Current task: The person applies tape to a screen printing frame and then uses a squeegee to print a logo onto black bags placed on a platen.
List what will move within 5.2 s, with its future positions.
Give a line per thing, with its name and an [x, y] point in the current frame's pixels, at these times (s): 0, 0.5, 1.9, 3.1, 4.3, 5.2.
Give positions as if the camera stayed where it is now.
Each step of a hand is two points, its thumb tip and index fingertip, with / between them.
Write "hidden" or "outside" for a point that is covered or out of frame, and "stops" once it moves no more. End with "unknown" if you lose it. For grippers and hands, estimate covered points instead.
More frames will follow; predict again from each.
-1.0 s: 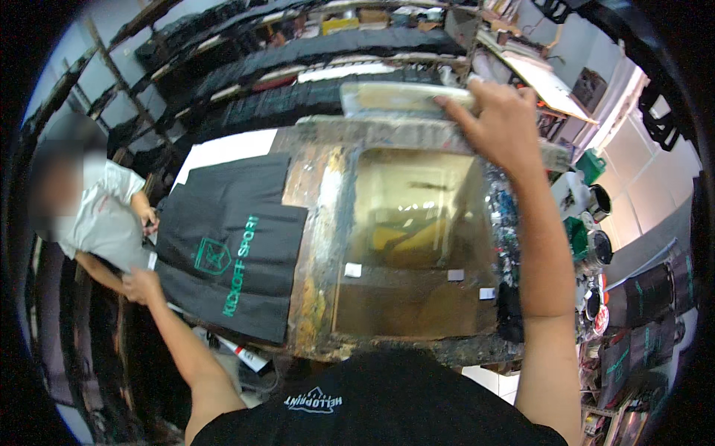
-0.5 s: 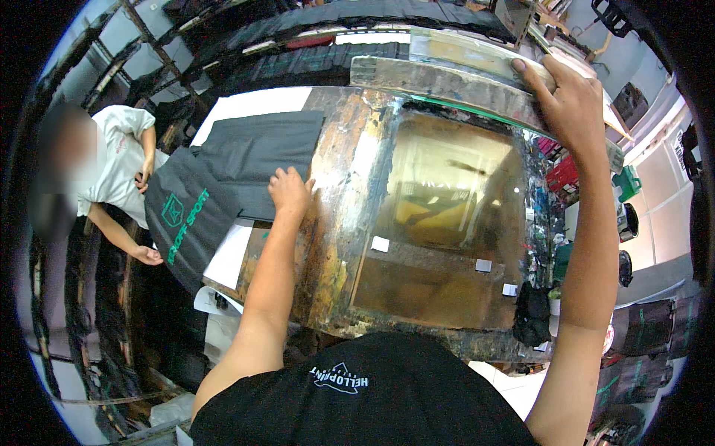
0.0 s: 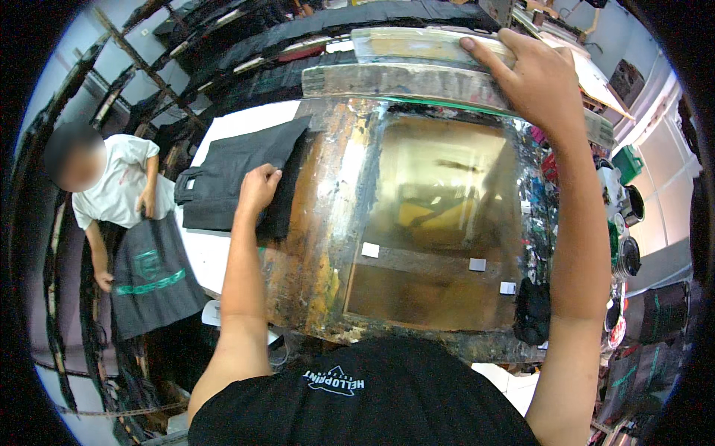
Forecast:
black tote bag: [244, 176] [418, 193] [338, 172] stops
wooden screen printing frame: [441, 87] [465, 95] [435, 173] [434, 190] [441, 188] [441, 188]
wooden squeegee: [430, 47] [431, 49] [429, 121] [438, 123] [439, 132] [432, 243]
left hand: [283, 172]/[279, 175] [487, 209]/[476, 204] [376, 185]/[335, 142] [382, 280]/[348, 231] [433, 136]/[412, 127] [421, 261]/[405, 231]
right hand: [475, 48]/[509, 54] [466, 35]/[508, 64] [470, 137]/[504, 120] [463, 142]/[464, 114] [462, 148]/[461, 127] [466, 252]/[466, 237]

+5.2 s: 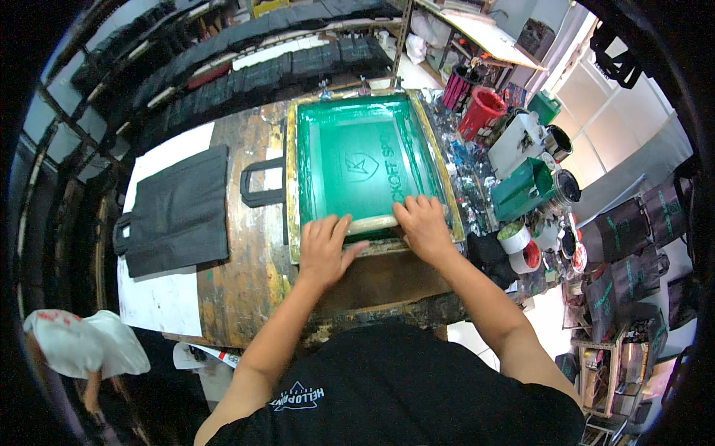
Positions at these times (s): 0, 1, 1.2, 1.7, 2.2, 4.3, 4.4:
black tote bag: [263, 184] [263, 184] [263, 184] [345, 171] [189, 224] hidden hidden
black tote bag: [179, 214] [179, 214] [179, 214] [179, 214] hidden [369, 174] [368, 174]
wooden screen printing frame: [363, 173] [362, 125] [356, 100] [355, 77] [351, 81] hidden hidden
wooden squeegee: [369, 226] [338, 87] [335, 60] [334, 39] [335, 43] [306, 51] [305, 52]
left hand: [363, 246]/[340, 221] [298, 179]/[257, 157] [305, 217]/[274, 197] [249, 169]/[245, 152] [124, 270]/[114, 260] [424, 214]/[430, 196] [424, 215]/[430, 197]
right hand: [404, 226]/[400, 212] [374, 82]/[412, 80] [372, 49]/[411, 52] [372, 30]/[408, 37] [373, 34]/[410, 36] [369, 22]/[412, 45] [368, 22]/[412, 46]

